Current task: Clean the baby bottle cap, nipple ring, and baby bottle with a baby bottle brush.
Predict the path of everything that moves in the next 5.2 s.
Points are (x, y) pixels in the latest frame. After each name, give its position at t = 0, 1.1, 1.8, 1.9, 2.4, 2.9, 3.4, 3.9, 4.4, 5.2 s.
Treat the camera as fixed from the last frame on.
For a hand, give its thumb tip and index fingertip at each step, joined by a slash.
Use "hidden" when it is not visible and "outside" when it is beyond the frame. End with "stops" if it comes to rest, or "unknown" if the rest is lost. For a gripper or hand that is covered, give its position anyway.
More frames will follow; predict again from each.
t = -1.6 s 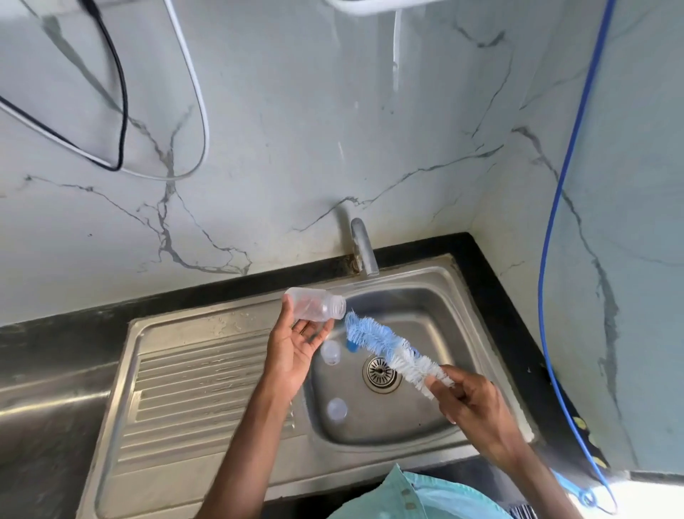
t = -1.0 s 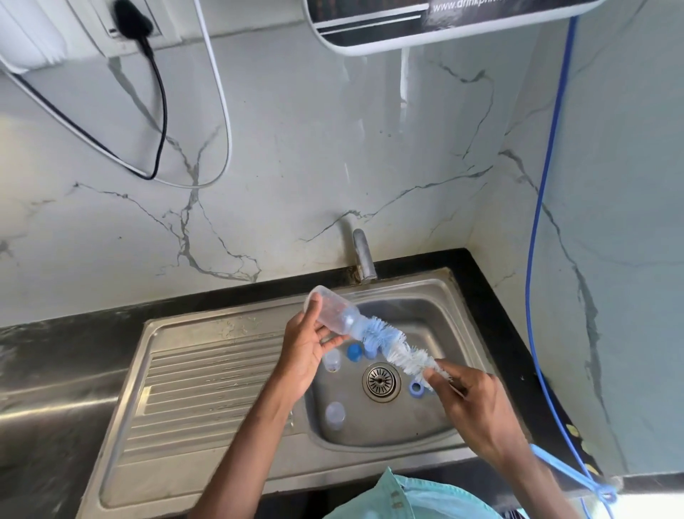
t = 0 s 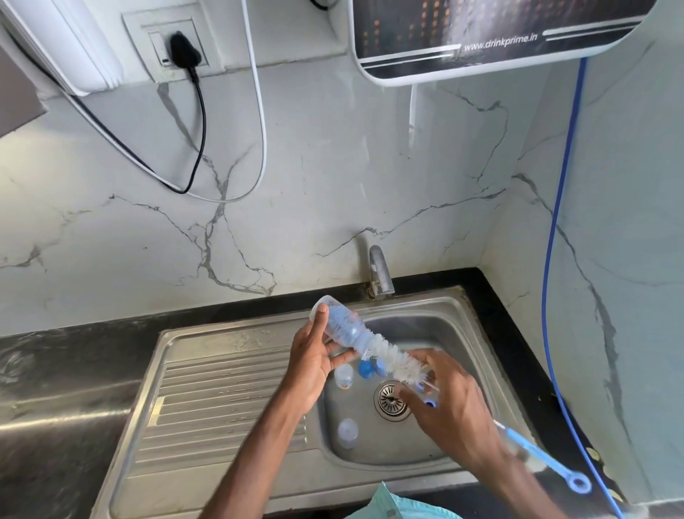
blue and white bottle brush: (403, 366) (395, 367) (389, 360) (387, 358) (399, 366) (388, 361) (387, 360) (387, 358) (394, 363) (392, 347)
plain clear baby bottle: (340, 324) (349, 322) (337, 329) (338, 325) (347, 319) (340, 319) (340, 320) (344, 314) (334, 311) (330, 335)
left hand: (325, 308)/(343, 313) (356, 321)/(353, 316) (344, 318)/(340, 321) (347, 316)/(343, 319) (355, 314)/(351, 313) (348, 312)/(343, 316) (350, 314)/(347, 317) (350, 306)/(350, 313) (340, 299)/(331, 295) (324, 324)/(341, 327)
right hand: (396, 388)/(406, 362) (420, 375)/(414, 399) (401, 380)/(401, 349) (400, 366)/(402, 363) (415, 339)/(404, 368) (408, 360)/(421, 387) (407, 368)/(408, 386) (404, 357)/(405, 373) (415, 383)/(407, 382) (402, 356)/(401, 373)

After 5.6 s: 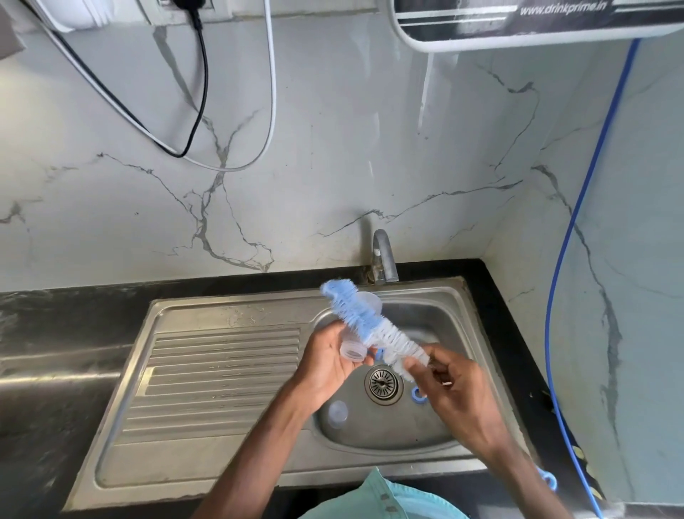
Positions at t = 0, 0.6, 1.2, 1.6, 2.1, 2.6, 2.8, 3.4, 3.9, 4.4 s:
blue and white bottle brush: (399, 347) (400, 333) (403, 323) (409, 318) (417, 322) (409, 328) (393, 345) (408, 336) (411, 331) (427, 326)
plain clear baby bottle: (360, 326) (376, 335) (377, 332) (375, 331) (375, 329) (378, 321) (385, 318) (393, 325) (402, 321) (397, 332)
left hand: (359, 324)/(376, 323) (370, 326)/(382, 321) (370, 323)/(387, 324) (358, 319)/(378, 327) (370, 314)/(388, 323) (365, 314)/(381, 322) (366, 326)/(378, 330) (370, 313)/(388, 333) (394, 332)/(406, 336) (387, 329)/(400, 342)
right hand: (410, 360)/(408, 361) (407, 346)/(405, 354) (414, 338)/(416, 356) (418, 334)/(426, 356) (421, 345)/(437, 375) (420, 340)/(429, 366) (403, 358)/(424, 383) (416, 349)/(433, 377) (421, 346)/(426, 366) (430, 340)/(441, 368)

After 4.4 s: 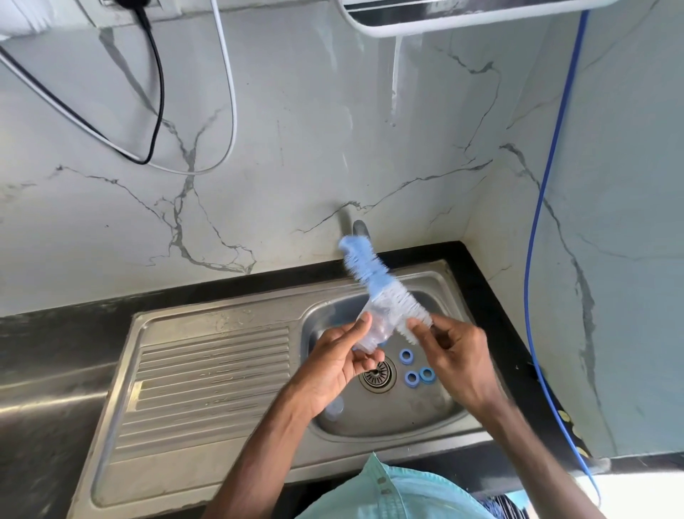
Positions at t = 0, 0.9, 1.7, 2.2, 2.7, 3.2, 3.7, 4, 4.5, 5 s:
blue and white bottle brush: (407, 310) (377, 336) (409, 300) (382, 328) (394, 328) (397, 326) (389, 319) (376, 313) (373, 314) (386, 341)
plain clear baby bottle: (379, 320) (372, 315) (364, 318) (374, 312) (378, 320) (366, 336) (355, 344) (351, 338) (348, 337) (327, 354)
left hand: (369, 318)/(383, 329) (344, 315)/(371, 332) (352, 301)/(374, 322) (352, 312)/(381, 333) (365, 321)/(396, 338) (351, 326)/(376, 343) (347, 350)/(351, 319) (346, 350)/(351, 315) (341, 348)/(345, 317) (335, 367)/(319, 347)
right hand: (411, 323)/(424, 350) (386, 345)/(411, 368) (418, 313)/(434, 341) (396, 336)/(416, 360) (405, 337)/(425, 363) (401, 338)/(409, 359) (396, 326)/(407, 352) (384, 318)/(393, 343) (380, 321)/(394, 347) (395, 347)/(408, 371)

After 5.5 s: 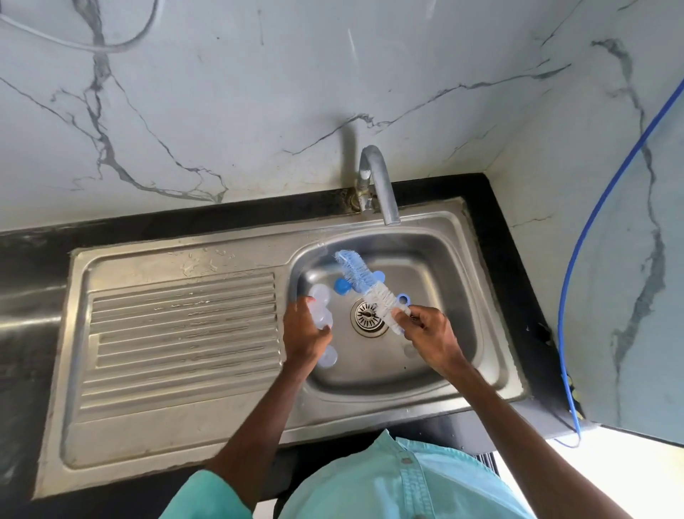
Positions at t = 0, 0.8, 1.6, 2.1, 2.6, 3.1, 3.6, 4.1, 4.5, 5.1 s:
blue and white bottle brush: (386, 303) (385, 309) (392, 310) (401, 308) (433, 332) (539, 356) (503, 354) (475, 348) (444, 323) (413, 319)
clear baby bottle with colorful print: (320, 294) (320, 294) (322, 293) (322, 286) (347, 275) (426, 265) (439, 306) (417, 290) (368, 279) (344, 284)
left hand: (328, 331)/(314, 309) (321, 330)/(308, 308) (340, 303)/(304, 279) (330, 294)/(316, 276) (326, 252)/(344, 261) (400, 227)/(406, 244) (423, 256)/(427, 276) (399, 249)/(408, 263) (345, 244)/(359, 256) (334, 243)/(334, 253)
right hand: (395, 308)/(409, 334) (395, 317)/(401, 339) (398, 315)/(403, 336) (410, 314)/(422, 339) (452, 344)/(454, 363) (555, 379)/(563, 408) (515, 362)/(562, 415) (488, 336)/(513, 388) (464, 337)/(467, 348) (426, 342)/(444, 350)

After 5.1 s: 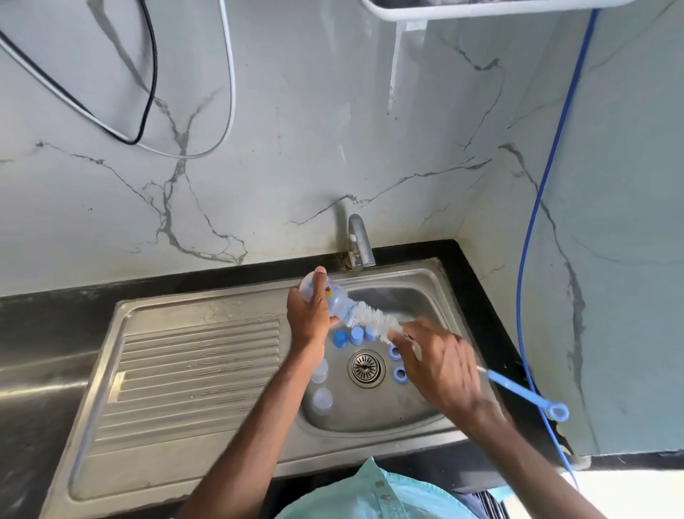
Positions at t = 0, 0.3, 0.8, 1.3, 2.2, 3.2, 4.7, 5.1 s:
blue and white bottle brush: (381, 323) (376, 331) (382, 337) (386, 334) (386, 333) (390, 329) (403, 305) (377, 333)
clear baby bottle with colorful print: (328, 296) (334, 284) (339, 284) (343, 283) (348, 283) (313, 294) (369, 323) (369, 323)
left hand: (321, 266)/(324, 282) (318, 258)/(331, 271) (331, 254)/(333, 267) (333, 253)/(336, 268) (353, 267)/(348, 269) (311, 282)/(320, 284) (361, 307)/(377, 310) (357, 310)/(381, 312)
right hand: (391, 341)/(406, 348) (387, 347)/(392, 357) (393, 345)/(388, 367) (399, 327)/(383, 356) (405, 355)/(409, 358) (400, 336)/(405, 365) (406, 317)/(414, 335) (385, 344)/(390, 352)

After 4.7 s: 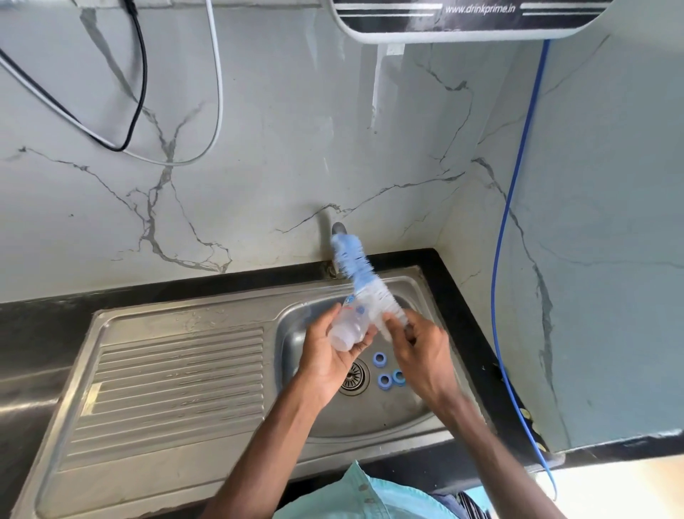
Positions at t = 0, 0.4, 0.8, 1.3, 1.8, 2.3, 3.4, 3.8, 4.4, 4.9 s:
blue and white bottle brush: (383, 305) (358, 331) (376, 311) (363, 325) (349, 336) (350, 337) (374, 324) (391, 315) (383, 323) (385, 317)
clear baby bottle with colorful print: (351, 323) (351, 323) (349, 323) (353, 324) (352, 323) (352, 321) (348, 343) (361, 339) (361, 343) (366, 342)
left hand: (343, 308)/(358, 311) (339, 311)/(362, 313) (339, 303)/(366, 310) (345, 317)/(366, 319) (344, 304)/(362, 324) (337, 300)/(363, 318) (337, 307)/(365, 332) (379, 338)/(377, 335) (381, 365)/(371, 323) (389, 363)/(378, 330)
right hand: (385, 315)/(394, 334) (365, 341)/(371, 350) (383, 323)/(389, 337) (374, 335)/(383, 341) (363, 346)/(377, 356) (359, 351)/(371, 356) (383, 336)/(392, 346) (397, 325)/(419, 355) (389, 336)/(411, 364) (392, 329)/(410, 355)

